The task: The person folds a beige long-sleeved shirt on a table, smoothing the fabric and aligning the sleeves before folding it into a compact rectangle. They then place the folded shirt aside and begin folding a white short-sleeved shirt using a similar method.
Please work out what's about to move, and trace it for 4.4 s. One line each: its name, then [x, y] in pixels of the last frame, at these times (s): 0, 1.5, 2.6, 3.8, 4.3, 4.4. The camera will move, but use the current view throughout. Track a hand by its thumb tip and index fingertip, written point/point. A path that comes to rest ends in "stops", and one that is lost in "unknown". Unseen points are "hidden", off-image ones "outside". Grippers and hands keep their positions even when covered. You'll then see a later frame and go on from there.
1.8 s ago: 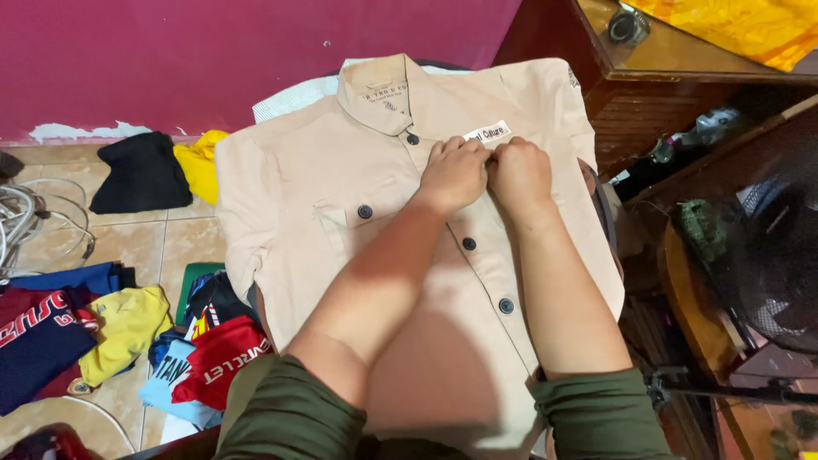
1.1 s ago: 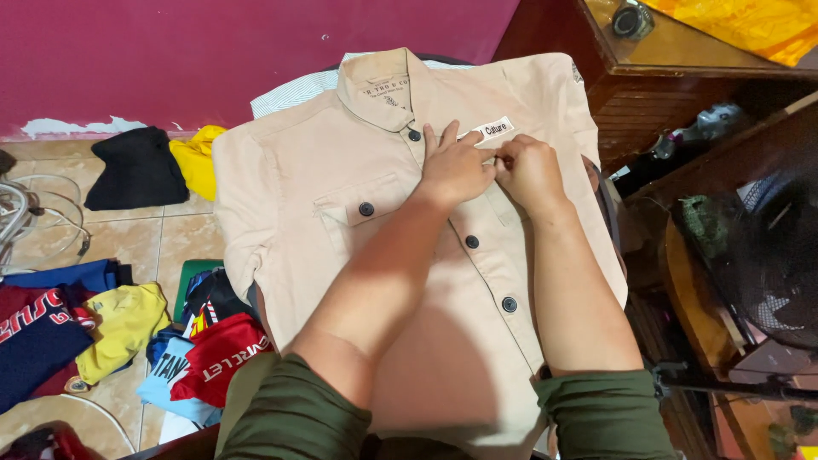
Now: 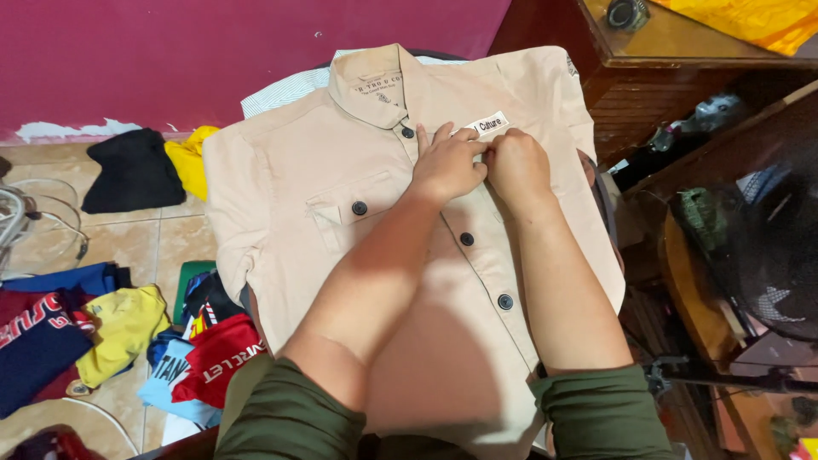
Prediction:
left hand: [479, 168]/[489, 151] [483, 170]/[485, 165] [479, 172]/[482, 166] [469, 173]/[480, 172] stops

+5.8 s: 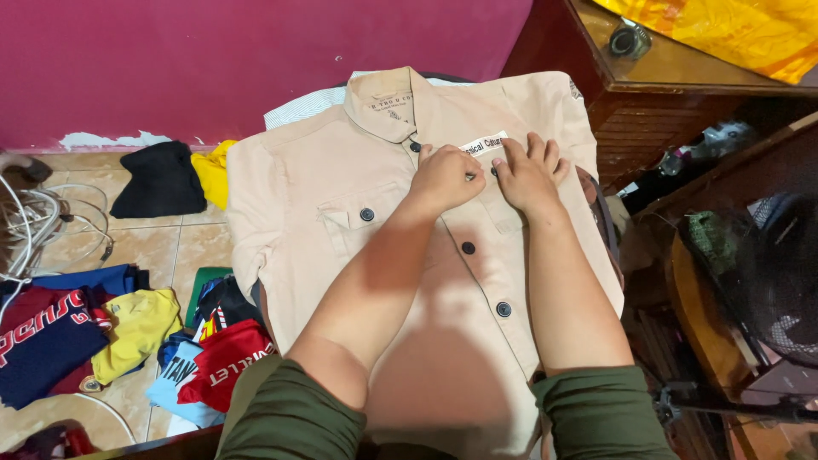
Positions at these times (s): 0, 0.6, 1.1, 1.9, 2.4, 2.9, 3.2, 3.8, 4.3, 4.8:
beige long-sleeved shirt: [432, 263] [433, 258] [434, 272] [424, 304] [431, 296] [405, 343] [421, 316] [450, 327] [381, 354] [357, 381]
left hand: [481, 176]/[482, 177] [478, 178]/[473, 186] [481, 174]/[478, 171] [456, 279]/[459, 246] [437, 343]/[439, 296] [559, 313]/[589, 303] [557, 302]/[570, 293] [585, 164]/[584, 148] [197, 218]/[187, 174] [282, 423]/[311, 374]
right hand: [498, 161]/[504, 143] [504, 160]/[502, 142] [564, 242]/[580, 214] [597, 275]/[601, 270] [608, 251]/[610, 245] [516, 371]/[506, 351] [475, 430]/[473, 417] [543, 451]/[541, 409] outside outside

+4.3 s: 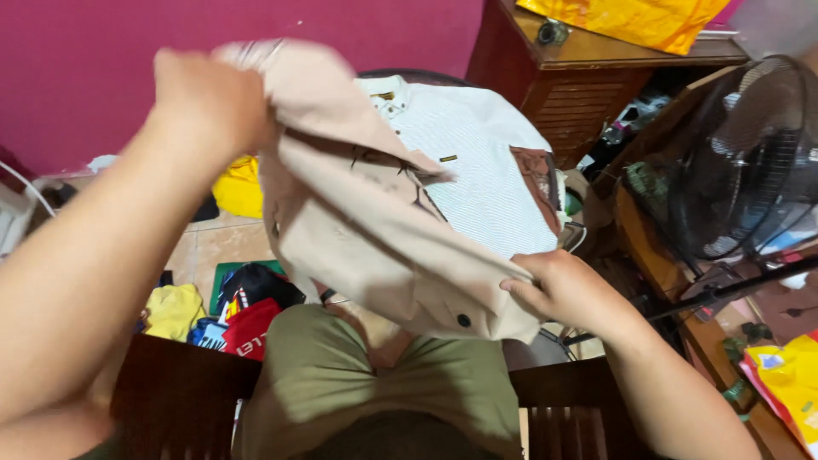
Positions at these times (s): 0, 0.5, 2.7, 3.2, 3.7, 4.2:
beige long-sleeved shirt: [377, 217] [363, 230] [389, 203] [402, 208] [415, 206] [417, 221]
left hand: [261, 111]/[250, 94] [311, 294]/[329, 260] unknown
right hand: [502, 284]/[526, 293] [501, 297]/[515, 288] [540, 318]/[542, 305] [528, 296]/[525, 273] [551, 339]/[531, 332] [496, 142]/[490, 135]

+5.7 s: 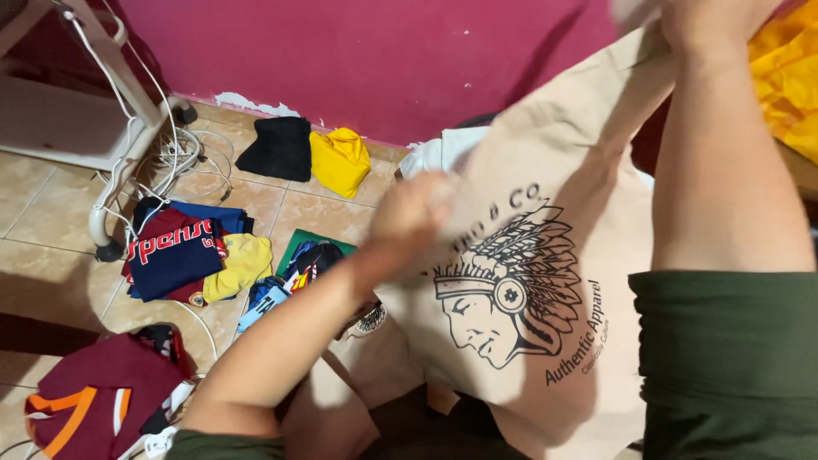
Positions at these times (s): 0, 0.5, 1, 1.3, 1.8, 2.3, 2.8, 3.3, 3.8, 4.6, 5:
beige long-sleeved shirt: [530, 294] [525, 299] [535, 297] [558, 249] [529, 278] [545, 264] [547, 264] [543, 257] [559, 262] [582, 261] [549, 204]
left hand: [448, 203]/[461, 187] [419, 165]/[414, 164] [478, 124]/[469, 134] [505, 26]/[498, 33] [434, 191]/[412, 148] [395, 244]/[397, 231] [390, 249]/[394, 248] [392, 352]/[368, 322] [340, 440]/[366, 413] [371, 146]/[368, 121] unknown

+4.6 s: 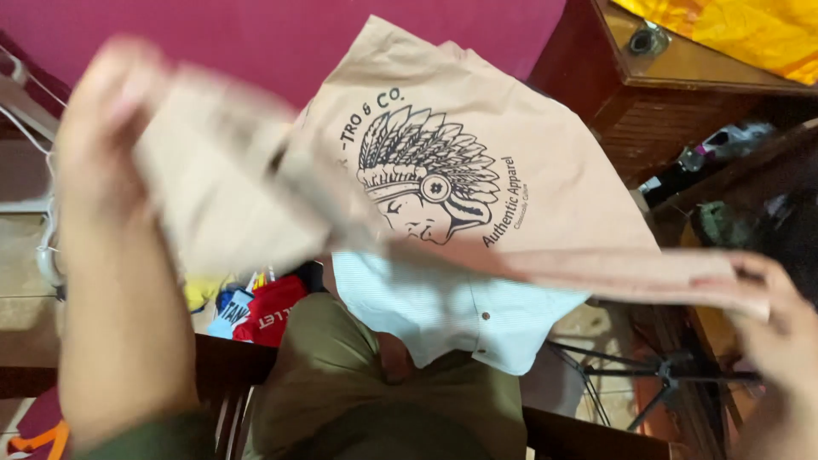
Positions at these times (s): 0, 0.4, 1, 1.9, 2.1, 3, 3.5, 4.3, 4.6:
beige long-sleeved shirt: [467, 192] [479, 149] [477, 161] [474, 193] [475, 193] [478, 186] [474, 188] [478, 186] [481, 186]
right hand: [717, 295]/[715, 276] [653, 188]/[647, 203] [663, 251]/[661, 254] [663, 277]/[663, 278] [659, 266]/[655, 265] [646, 245]/[653, 246] [652, 282]/[651, 274] [647, 284]/[648, 277] [650, 283]/[658, 280]

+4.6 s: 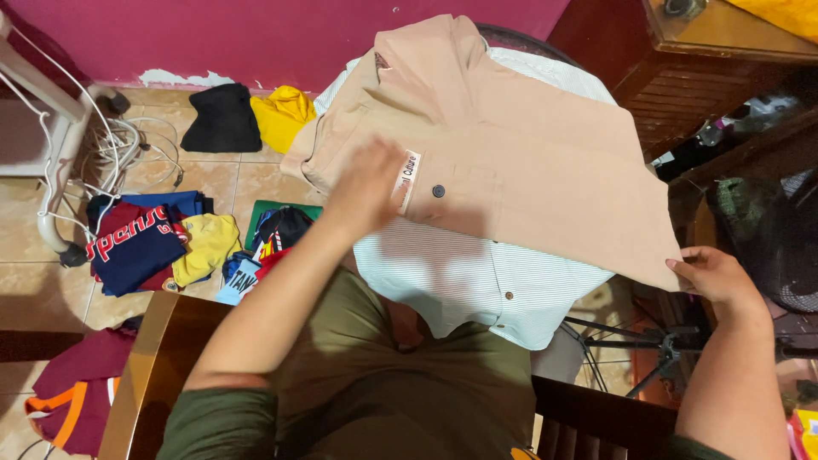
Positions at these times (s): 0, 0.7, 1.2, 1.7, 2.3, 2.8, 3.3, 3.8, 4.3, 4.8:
beige long-sleeved shirt: [498, 158] [465, 167] [461, 155] [472, 154] [474, 149] [467, 140] [479, 149] [493, 158] [493, 164] [496, 157]
left hand: [409, 191]/[408, 162] [404, 201]/[376, 142] [393, 189]/[372, 146] [396, 191]/[372, 147] [393, 188]/[371, 143] [396, 181]/[370, 136] [368, 160]/[352, 117] [332, 171]/[343, 157] [318, 169]/[342, 155] [324, 176]/[345, 173]
right hand: [669, 261]/[676, 259] [423, 53]/[435, 52] [451, 38]/[463, 24] [531, 134]/[542, 111] [452, 96]/[477, 75] [626, 26]/[630, 21] [667, 190]/[653, 192] [695, 226]/[696, 221] [698, 251]/[700, 244] [668, 281]/[685, 284]

